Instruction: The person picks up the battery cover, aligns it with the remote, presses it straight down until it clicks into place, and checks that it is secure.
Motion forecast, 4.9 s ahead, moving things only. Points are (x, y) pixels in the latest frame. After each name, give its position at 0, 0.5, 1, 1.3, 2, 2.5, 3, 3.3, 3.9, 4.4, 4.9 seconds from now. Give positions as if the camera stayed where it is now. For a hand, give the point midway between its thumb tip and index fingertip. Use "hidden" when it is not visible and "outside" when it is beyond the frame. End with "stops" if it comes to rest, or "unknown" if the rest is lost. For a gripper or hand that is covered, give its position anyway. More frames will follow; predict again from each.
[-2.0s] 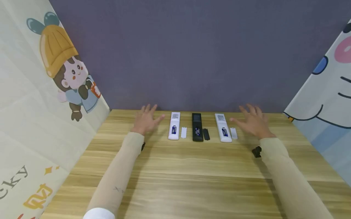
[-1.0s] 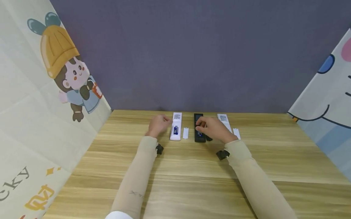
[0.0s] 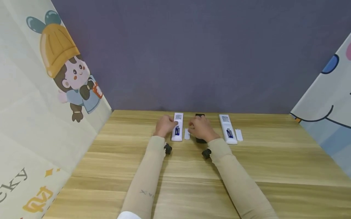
white battery cover: (187, 134) (187, 134) (187, 133) (187, 133) (187, 132) (187, 131) (187, 132) (187, 131) (186, 131) (187, 127) (185, 125)
right hand: (190, 128) (190, 129) (189, 132) (189, 132) (188, 130) (188, 128) (188, 128) (188, 127) (188, 126) (189, 122) (188, 120)

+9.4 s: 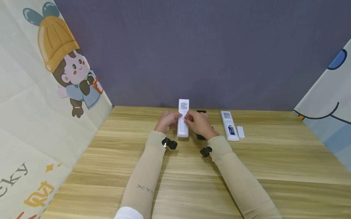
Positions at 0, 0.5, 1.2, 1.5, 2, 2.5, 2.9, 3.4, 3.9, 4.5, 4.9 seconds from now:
white remote control: (183, 118) (184, 118) (182, 117) (183, 117) (183, 116) (183, 116) (186, 110) stops
white battery cover: (183, 127) (183, 126) (182, 126) (183, 126) (183, 125) (183, 125) (186, 118) stops
left hand: (183, 115) (183, 115) (183, 115) (183, 114) (182, 115) (182, 116) (185, 110) stops
right hand: (186, 120) (187, 120) (186, 119) (186, 119) (187, 118) (187, 118) (190, 112) (191, 109) stops

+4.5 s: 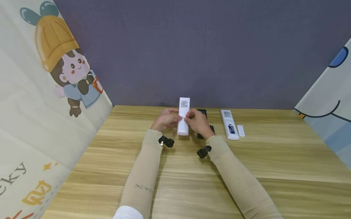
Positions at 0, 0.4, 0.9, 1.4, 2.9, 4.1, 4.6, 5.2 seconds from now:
right hand: (188, 118) (188, 118) (188, 119) (188, 117) (184, 118) (182, 123) stops

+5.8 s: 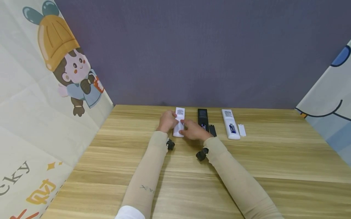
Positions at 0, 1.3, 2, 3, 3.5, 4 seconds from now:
left hand: (177, 120) (178, 121) (177, 121) (189, 115) (198, 119) (203, 126)
right hand: (181, 126) (181, 126) (182, 126) (211, 118) (215, 122) (212, 124)

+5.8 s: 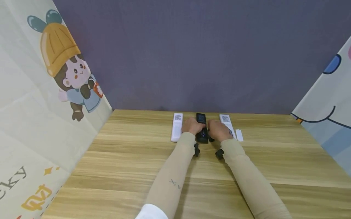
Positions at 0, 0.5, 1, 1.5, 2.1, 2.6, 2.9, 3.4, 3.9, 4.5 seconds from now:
black battery cover: (211, 137) (211, 138) (211, 138) (211, 138) (212, 135) (212, 135) (212, 135) (215, 129) (211, 126) (207, 125)
left hand: (203, 127) (203, 127) (202, 126) (201, 126) (203, 124) (204, 122) (203, 121) (203, 121) stops
right hand: (213, 131) (212, 131) (212, 132) (212, 132) (212, 130) (213, 129) (214, 128) (216, 122) (214, 120) (211, 120)

